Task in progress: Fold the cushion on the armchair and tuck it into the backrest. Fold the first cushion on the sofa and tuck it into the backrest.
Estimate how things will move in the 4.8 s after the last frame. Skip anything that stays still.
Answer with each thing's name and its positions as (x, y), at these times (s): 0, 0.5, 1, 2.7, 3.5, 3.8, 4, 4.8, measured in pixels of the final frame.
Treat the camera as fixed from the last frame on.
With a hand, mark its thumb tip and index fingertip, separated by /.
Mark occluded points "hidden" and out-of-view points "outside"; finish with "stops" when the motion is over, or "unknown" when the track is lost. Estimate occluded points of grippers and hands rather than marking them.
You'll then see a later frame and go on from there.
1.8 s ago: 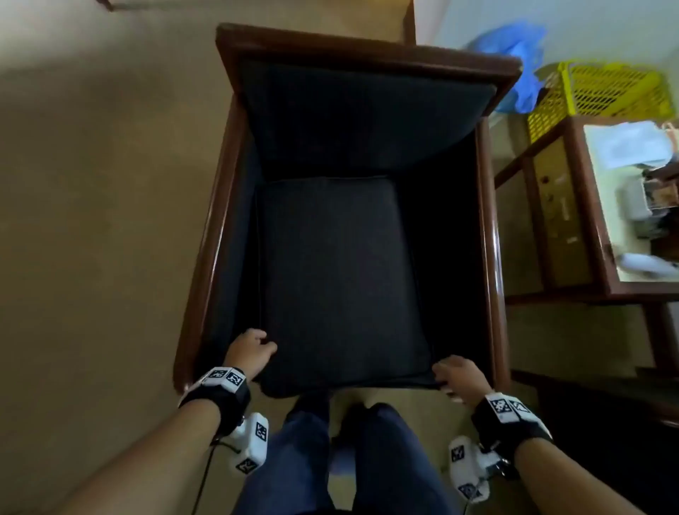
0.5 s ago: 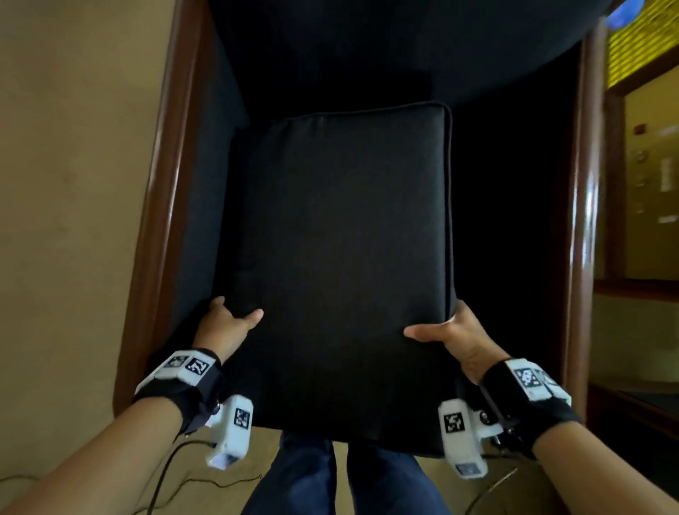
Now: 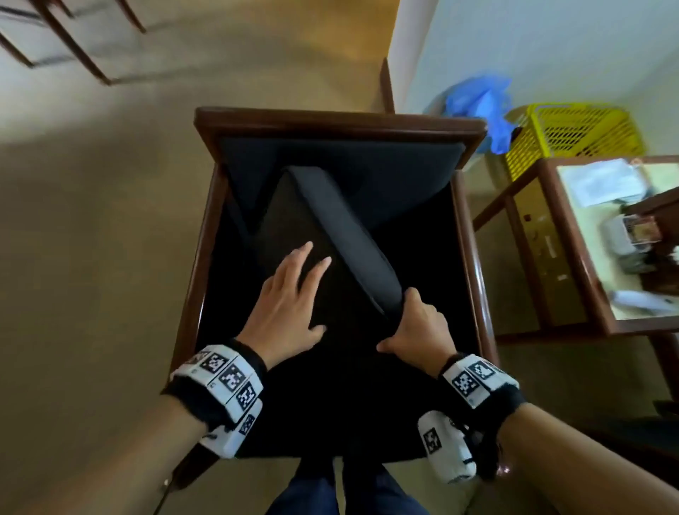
dark gray cushion: (324, 271) (348, 363) (353, 370) (356, 202) (344, 176) (344, 176) (344, 176) hidden
left hand: (326, 328)/(325, 255) (330, 386)/(322, 302) (216, 288)/(200, 295) (242, 226)/(196, 227) (280, 242)/(274, 240) unknown
right hand: (375, 343)/(400, 306) (399, 397)/(398, 320) (499, 323)/(515, 313) (465, 215)/(476, 220) (463, 226)/(458, 249) unknown

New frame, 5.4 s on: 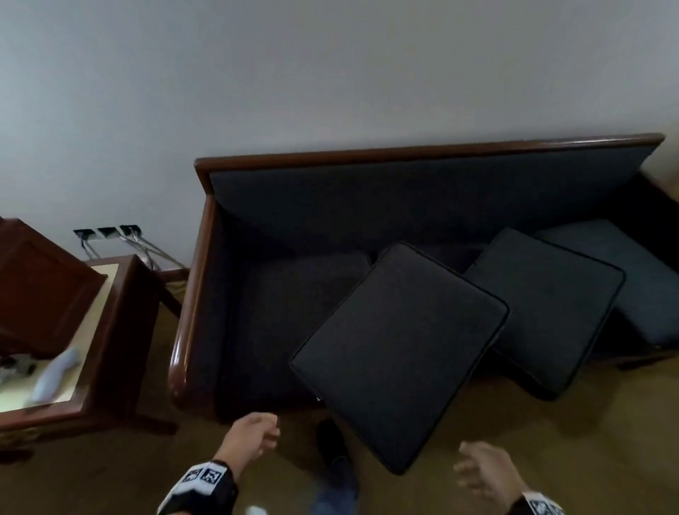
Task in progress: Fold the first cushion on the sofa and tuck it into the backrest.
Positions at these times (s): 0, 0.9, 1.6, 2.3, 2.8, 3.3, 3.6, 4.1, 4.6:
dark gray zippered cushion: (401, 353) (423, 345) (373, 301) (332, 271) (340, 260) (337, 261) (288, 236) (337, 238) (356, 234)

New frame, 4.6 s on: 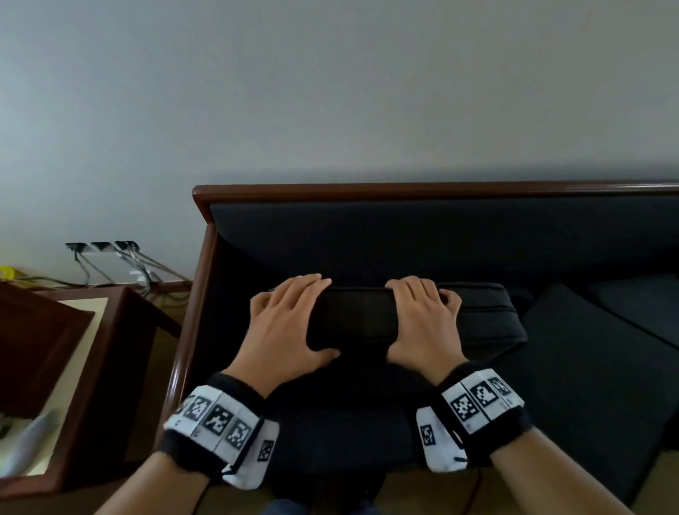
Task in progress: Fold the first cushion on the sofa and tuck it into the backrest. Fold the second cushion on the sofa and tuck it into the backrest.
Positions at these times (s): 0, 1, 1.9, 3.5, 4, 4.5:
dark gray zippered cushion: (382, 329) (303, 359) (364, 387) (325, 274) (307, 258) (307, 258)
left hand: (338, 353)/(326, 278) (379, 364)/(363, 303) (256, 344)/(231, 332) (212, 222)/(209, 234) (228, 235)/(218, 228) unknown
right hand: (389, 347)/(386, 289) (416, 373)/(425, 311) (475, 342)/(470, 345) (389, 220)/(404, 232) (378, 249)/(388, 241) unknown

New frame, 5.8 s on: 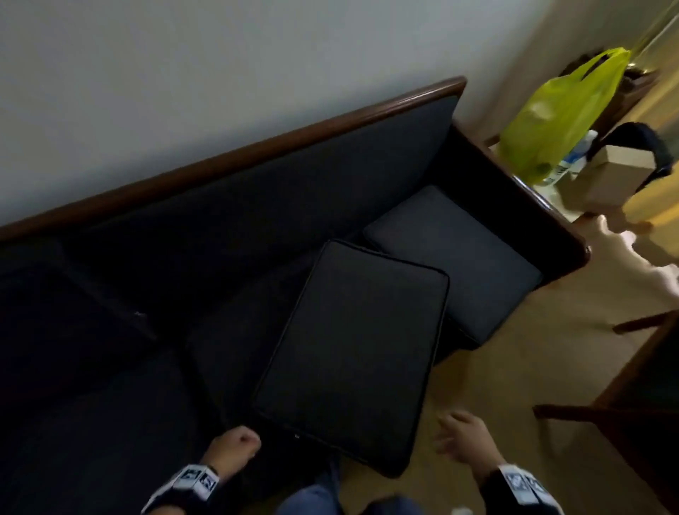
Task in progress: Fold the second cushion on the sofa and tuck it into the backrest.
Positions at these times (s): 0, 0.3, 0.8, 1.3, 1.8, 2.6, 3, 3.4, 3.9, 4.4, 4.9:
dark gray zippered cushion: (355, 350) (355, 350) (366, 341) (357, 338) (285, 302) (285, 315) (301, 307) (238, 323) (224, 351) (265, 328) (312, 293)

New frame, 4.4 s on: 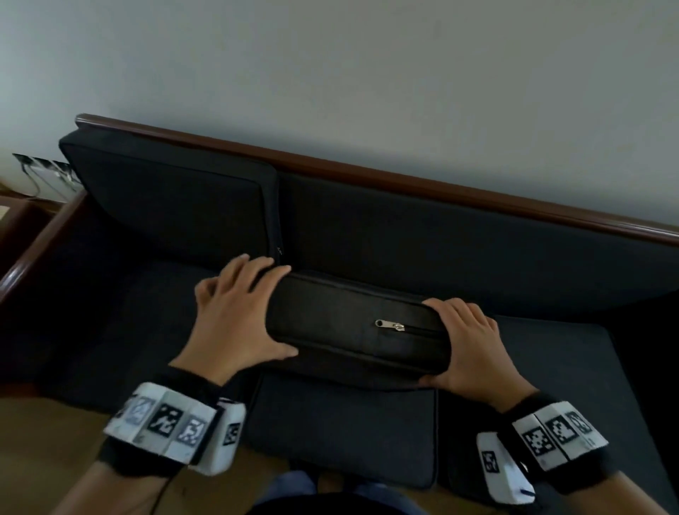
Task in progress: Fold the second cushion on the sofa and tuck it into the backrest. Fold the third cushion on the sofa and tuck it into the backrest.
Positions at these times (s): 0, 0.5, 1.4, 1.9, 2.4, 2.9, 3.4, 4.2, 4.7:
dark gray zippered cushion: (350, 331) (405, 336) (472, 399) (431, 374) (377, 280) (374, 256) stops
left hand: (296, 356)/(287, 268) (388, 362)/(373, 264) (376, 302)/(357, 316) (357, 292)/(347, 300) (291, 197)/(279, 210) (314, 185)/(291, 182) unknown
right hand: (417, 385)/(423, 305) (427, 391)/(445, 284) outside/(664, 441) (641, 395)/(635, 410) (512, 255)/(509, 263) (471, 220)/(483, 220) unknown

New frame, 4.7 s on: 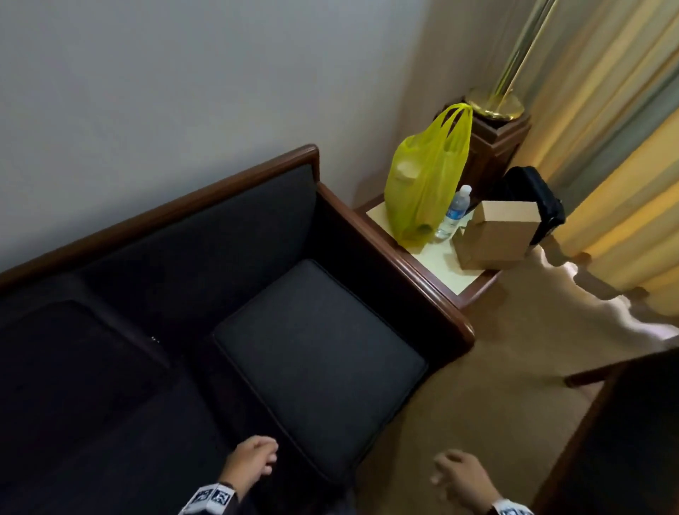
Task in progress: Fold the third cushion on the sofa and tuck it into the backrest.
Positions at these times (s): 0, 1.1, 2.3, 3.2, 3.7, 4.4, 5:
dark gray zippered cushion: (320, 366) (316, 347) (310, 338) (285, 356) (289, 346) (229, 323) (264, 262)

